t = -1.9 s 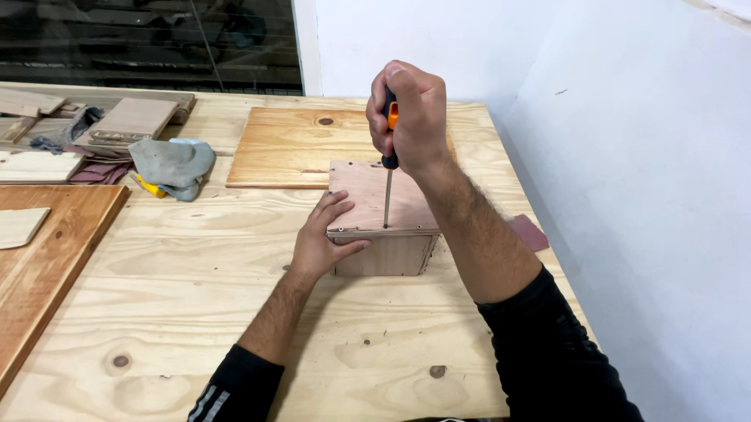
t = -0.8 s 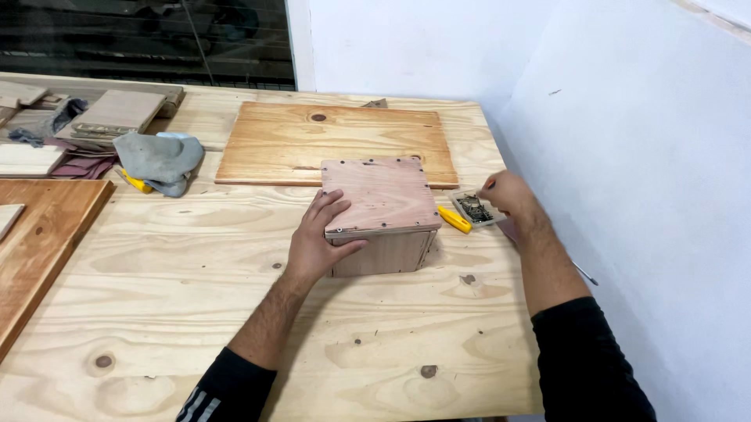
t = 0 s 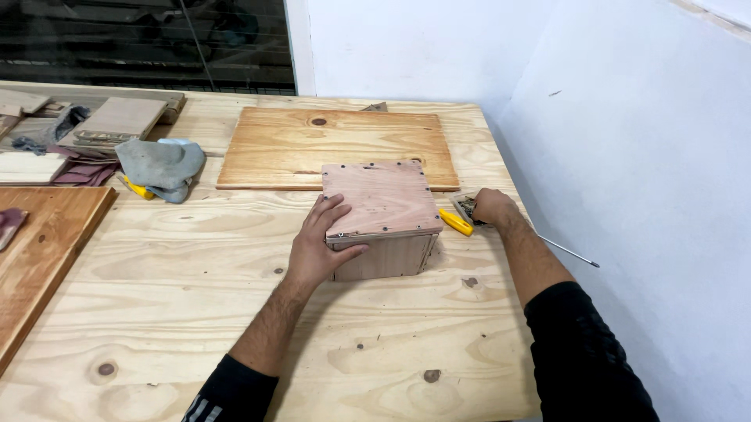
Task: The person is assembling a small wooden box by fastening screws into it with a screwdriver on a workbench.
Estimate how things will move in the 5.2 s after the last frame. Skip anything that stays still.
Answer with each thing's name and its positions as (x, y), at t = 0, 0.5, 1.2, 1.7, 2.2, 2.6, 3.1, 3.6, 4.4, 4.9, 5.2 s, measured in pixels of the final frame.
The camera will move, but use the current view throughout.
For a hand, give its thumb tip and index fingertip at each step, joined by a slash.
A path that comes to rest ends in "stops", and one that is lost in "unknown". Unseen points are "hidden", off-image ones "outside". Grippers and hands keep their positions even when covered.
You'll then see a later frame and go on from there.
orange and black screwdriver: (526, 229) (524, 227) (436, 202) (427, 207) (431, 214) (430, 176) (390, 134) (385, 137) (364, 150) (378, 158) (383, 161)
left hand: (366, 250)/(349, 208) (366, 250)/(349, 207) (372, 247)/(356, 210) (370, 249)/(356, 211) (370, 250)/(356, 211) (369, 248)/(359, 213) (367, 248)/(363, 225) stops
right hand: (476, 212)/(477, 212) (473, 202)/(481, 201) (377, 232)/(379, 224) (367, 236)/(366, 230) (367, 233)/(371, 225) (386, 135)/(394, 146) (398, 17)/(401, 64) (385, 25)/(389, 68) (367, 86)/(341, 68) (396, 107)/(370, 74) (423, 95)/(386, 77)

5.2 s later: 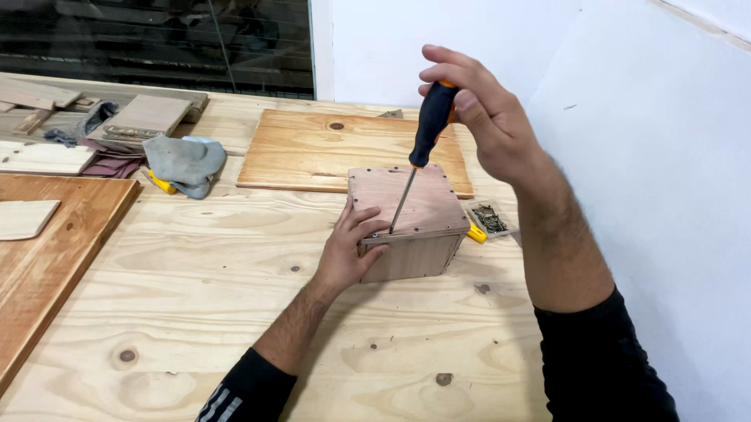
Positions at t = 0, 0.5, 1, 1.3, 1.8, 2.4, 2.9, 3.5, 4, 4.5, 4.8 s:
orange and black screwdriver: (419, 156) (420, 155) (417, 154) (399, 154) (402, 159) (412, 164) (408, 161) (403, 161) (401, 157) (400, 156) (505, 134)
left hand: (387, 245)/(387, 224) (443, 178)/(420, 108) (444, 163)/(421, 129) (424, 144)/(421, 142) (428, 155)/(422, 132) (451, 176)/(426, 137) (441, 166)/(420, 169) (382, 251)/(372, 210) (383, 245)/(371, 211) stops
right hand: (463, 94)/(426, 77) (410, 97)/(429, 89) (385, 121)/(412, 85) (391, 122)/(394, 90) (399, 122)/(410, 93) (400, 124)/(422, 110) (410, 120)/(411, 95) (415, 126)/(397, 89) (412, 120)/(399, 73) (391, 132)/(400, 83) (494, 108)/(497, 77)

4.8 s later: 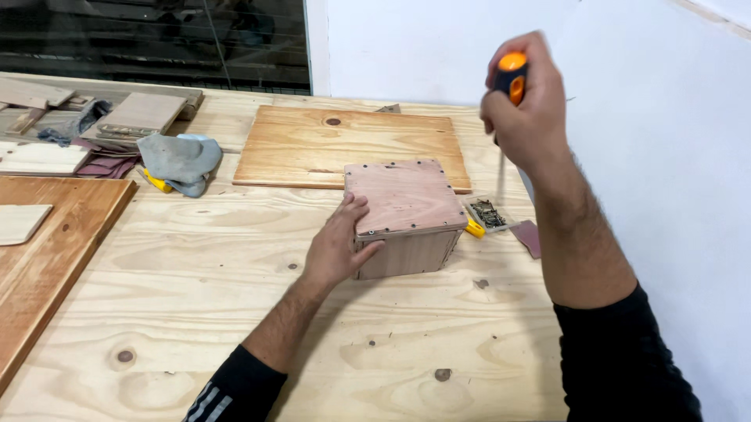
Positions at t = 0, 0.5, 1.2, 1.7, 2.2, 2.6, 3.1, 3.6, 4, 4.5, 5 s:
orange and black screwdriver: (505, 131) (472, 182) (493, 240) (485, 269) (550, 235) (549, 239) (553, 248) (535, 224) (520, 203) (498, 173) (473, 237)
small wooden box: (404, 218) (404, 220) (382, 228) (388, 223) (391, 220) (389, 221) (390, 228) (390, 226) stops
small dark screw: hidden hidden hidden hidden hidden hidden hidden hidden hidden (481, 168) (398, 250)
left hand: (380, 244)/(365, 209) (372, 253)/(351, 236) (333, 226)/(331, 210) (346, 238)/(346, 198) (419, 272)/(402, 226) (400, 265)/(394, 234) (389, 275)/(383, 241) (391, 275)/(384, 240) (392, 274)/(384, 240) (393, 270)/(386, 236) (400, 266)/(393, 232)
right hand: (493, 105)/(496, 73) (442, 166)/(437, 149) (449, 225)/(440, 212) (445, 239)/(442, 241) (491, 207)/(495, 206) (495, 220)/(491, 220) (491, 214)/(489, 212) (497, 199)/(495, 206) (492, 202)/(496, 206) (485, 175)/(486, 177) (409, 247)/(408, 244)

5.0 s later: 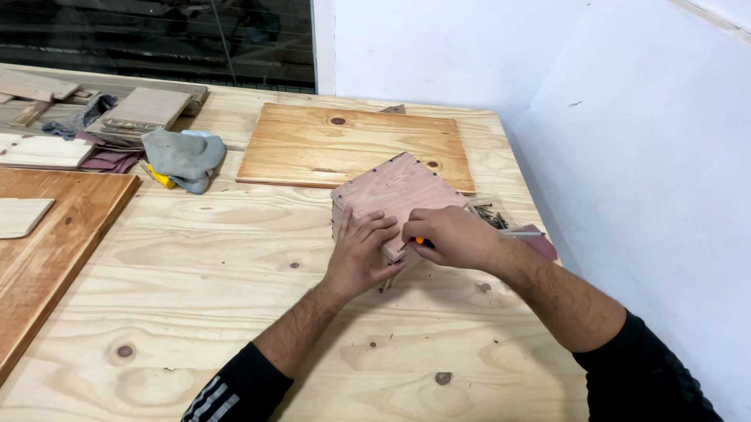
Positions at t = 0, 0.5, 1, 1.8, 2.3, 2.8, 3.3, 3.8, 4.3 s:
orange and black screwdriver: (479, 237) (469, 229) (454, 204) (462, 157) (456, 163) (441, 168) (457, 182) (457, 177) (440, 171)
left hand: (404, 264)/(398, 230) (404, 265)/(396, 233) (406, 251)/(400, 246) (405, 250)/(401, 252) (404, 250)/(402, 252) (405, 251)/(402, 252) (410, 245)/(413, 228) (481, 187)/(475, 139) (471, 181)/(452, 146)
right hand: (414, 245)/(414, 242) (401, 251)/(405, 247) (417, 207)/(411, 186) (510, 51)/(492, 87) (501, 61)/(480, 98) (481, 71)/(452, 106) (483, 114)/(489, 97) (457, 114)/(483, 93) (433, 111)/(441, 95)

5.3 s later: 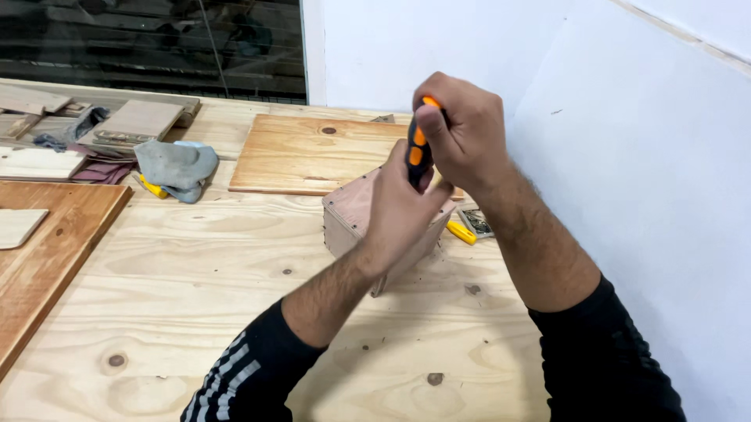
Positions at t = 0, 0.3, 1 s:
left hand: (450, 181)/(429, 171) (446, 188)/(429, 188) (444, 176)/(430, 174)
right hand: (426, 106)/(419, 119) (404, 145)/(407, 115) (405, 126)/(404, 92)

